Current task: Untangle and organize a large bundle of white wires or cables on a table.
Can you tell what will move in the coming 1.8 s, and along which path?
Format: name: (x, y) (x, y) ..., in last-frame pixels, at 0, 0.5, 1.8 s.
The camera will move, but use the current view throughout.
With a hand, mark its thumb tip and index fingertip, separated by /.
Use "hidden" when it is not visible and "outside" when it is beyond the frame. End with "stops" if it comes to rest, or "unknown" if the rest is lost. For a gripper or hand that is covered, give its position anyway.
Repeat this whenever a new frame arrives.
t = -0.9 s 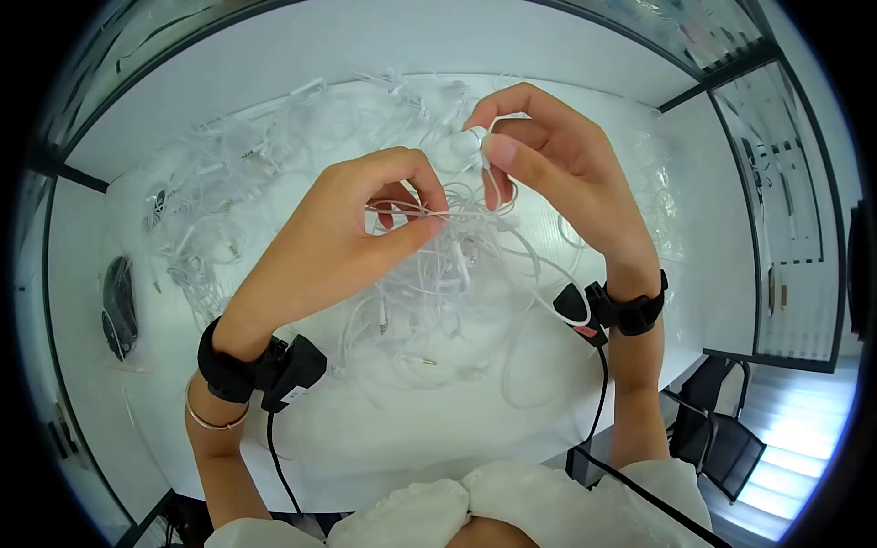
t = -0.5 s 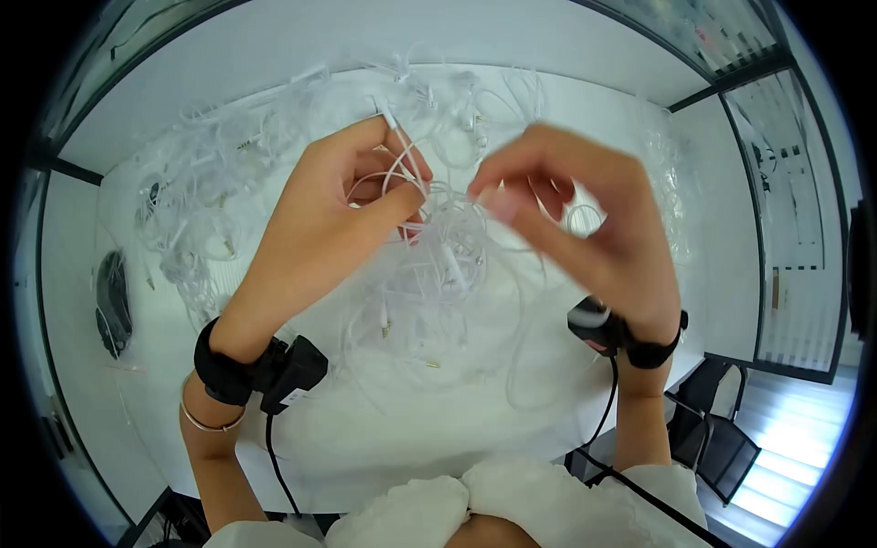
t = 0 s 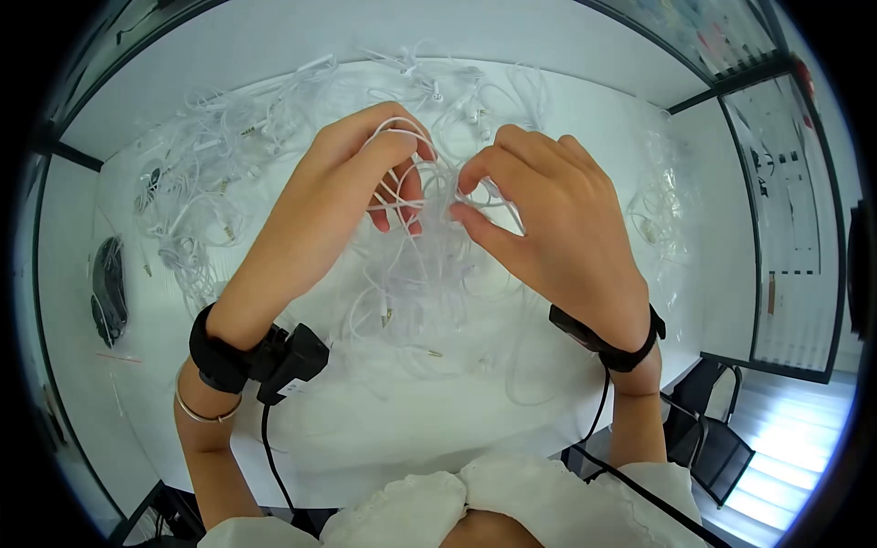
tangled white earphone cables: (436, 212) (419, 187) (473, 182)
left hand: (416, 153)/(426, 157) (354, 68)/(371, 133) (433, 153)/(433, 130)
right hand: (480, 208)/(493, 195) (484, 168)/(476, 152) (550, 148)/(519, 184)

